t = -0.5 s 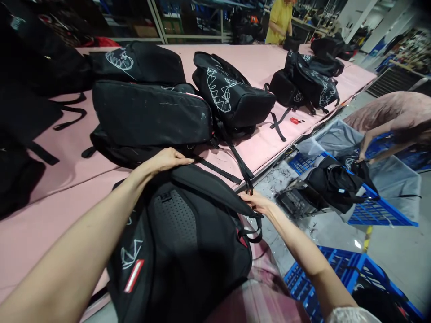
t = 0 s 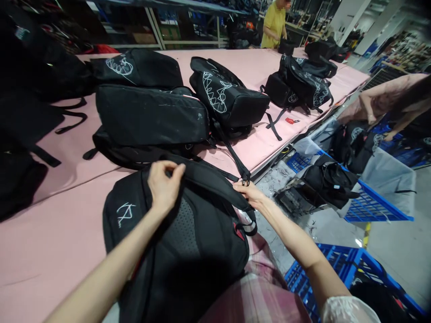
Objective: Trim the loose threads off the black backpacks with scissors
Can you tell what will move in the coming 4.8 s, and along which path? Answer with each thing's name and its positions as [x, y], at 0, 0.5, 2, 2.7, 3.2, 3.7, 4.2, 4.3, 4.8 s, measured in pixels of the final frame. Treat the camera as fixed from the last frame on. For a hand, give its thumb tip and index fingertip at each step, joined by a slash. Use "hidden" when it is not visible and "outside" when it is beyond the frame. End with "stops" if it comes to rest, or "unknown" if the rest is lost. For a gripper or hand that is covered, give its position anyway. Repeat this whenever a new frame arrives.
black backpack with white scribbles: [178, 242] [178, 246] [182, 241] [180, 244] [180, 244] [180, 242] [171, 258] [176, 250] [169, 245]
small thread scissors: [245, 182] [259, 191] [258, 217] [266, 208] [259, 217] [281, 208] [202, 219] [210, 224] [214, 227]
left hand: [190, 169]/[187, 171] [247, 204]/[244, 218] [247, 202]/[244, 217] [247, 205]/[243, 218] [246, 208]/[240, 220] [248, 206]/[245, 219] [237, 265]/[243, 250] [217, 268]/[220, 250] [64, 200]/[62, 183]
right hand: [233, 189]/[234, 191] [251, 195]/[251, 187] [261, 221]/[258, 216] [260, 213]/[258, 208] [251, 219]/[254, 224] [269, 210]/[272, 198] [196, 232]/[196, 210] [200, 233]/[201, 209] [212, 227]/[208, 206]

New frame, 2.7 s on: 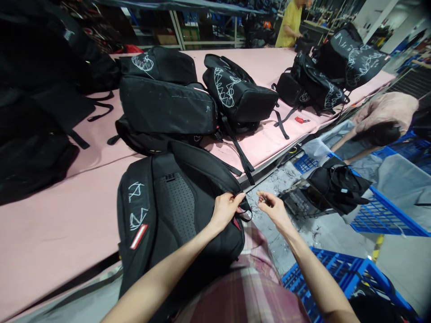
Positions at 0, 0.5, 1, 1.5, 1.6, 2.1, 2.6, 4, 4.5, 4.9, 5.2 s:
black backpack with white scribbles: [178, 220] [179, 220] [178, 219] [170, 233] [175, 227] [170, 222] [169, 216] [164, 236] [158, 242] [147, 257] [145, 258]
small thread scissors: [263, 198] [254, 205] [278, 200] [200, 202] [208, 208] [213, 212] [211, 212] [207, 211] [155, 248] [102, 278] [104, 279]
left hand: [245, 194]/[240, 205] [243, 196]/[237, 207] [245, 194]/[241, 206] [229, 247]/[236, 235] [211, 248]/[215, 233] [88, 170]/[87, 157] [96, 156]/[110, 159] [76, 262]/[79, 272] [86, 242]/[82, 247] [68, 248]/[70, 256] [67, 248]/[75, 250]
right hand: [256, 203]/[255, 198] [246, 205]/[248, 211] [266, 200]/[270, 190] [194, 213]/[196, 194] [198, 216]/[201, 194] [211, 212]/[209, 193] [210, 211]/[207, 192] [200, 213]/[206, 192] [143, 256]/[148, 236] [101, 281]/[113, 268] [103, 281]/[118, 269]

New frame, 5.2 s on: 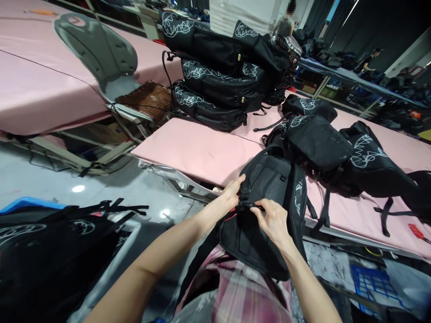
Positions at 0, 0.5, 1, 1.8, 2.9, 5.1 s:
small thread scissors: [251, 205] [261, 205] [241, 205] [249, 206] [244, 206] hidden
left hand: [245, 176]/[248, 179] [243, 176]/[243, 180] [236, 180]/[238, 184] [241, 199]/[237, 208] [241, 200]/[237, 208] [241, 185]/[245, 182]
right hand: [253, 207]/[255, 207] [255, 203]/[255, 203] [233, 203]/[238, 210] [254, 207]/[254, 204] [248, 207]/[248, 204] unknown

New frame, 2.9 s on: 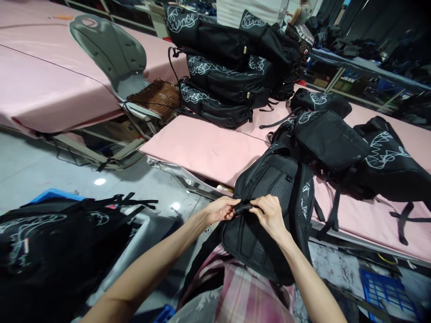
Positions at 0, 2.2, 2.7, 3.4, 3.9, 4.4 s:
small thread scissors: [246, 206] hidden hidden [259, 189] [259, 189] hidden
left hand: [243, 200]/[240, 208] [244, 184]/[249, 182] [254, 188]/[256, 185] [252, 184]/[252, 188] [251, 183]/[251, 187] [252, 185]/[252, 184]

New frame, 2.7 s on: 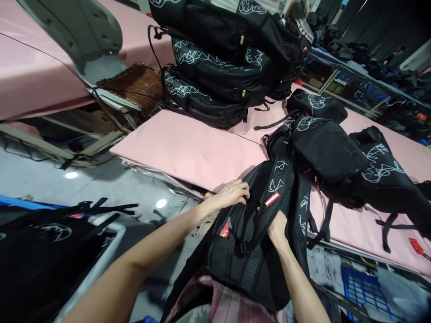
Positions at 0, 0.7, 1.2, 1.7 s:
right hand: [262, 208]/[263, 209] [256, 206]/[252, 208] [256, 206]/[252, 208] unknown

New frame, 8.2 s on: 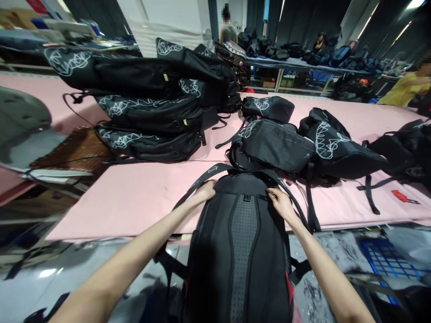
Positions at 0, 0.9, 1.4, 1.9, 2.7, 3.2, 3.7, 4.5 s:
black backpack with white scribbles: [241, 249] [245, 266] [243, 258] [254, 218] [249, 243] [244, 251] [244, 256] [244, 252]
small thread scissors: [271, 195] [268, 247] [264, 233] [268, 231] [269, 225] [268, 200] [259, 204] [258, 199]
left hand: [221, 191]/[225, 187] [248, 212]/[246, 212] [258, 220]/[257, 210] [258, 215]/[257, 211] [252, 210]/[252, 214] [251, 212]/[251, 213] [247, 213]/[250, 214] [247, 203]/[248, 205]
right hand: [272, 194]/[267, 191] [267, 236]/[266, 239] [268, 230]/[265, 234] [273, 229]/[261, 229] [269, 222]/[262, 222] [269, 204]/[267, 201] [260, 206]/[259, 206] [260, 203]/[259, 206]

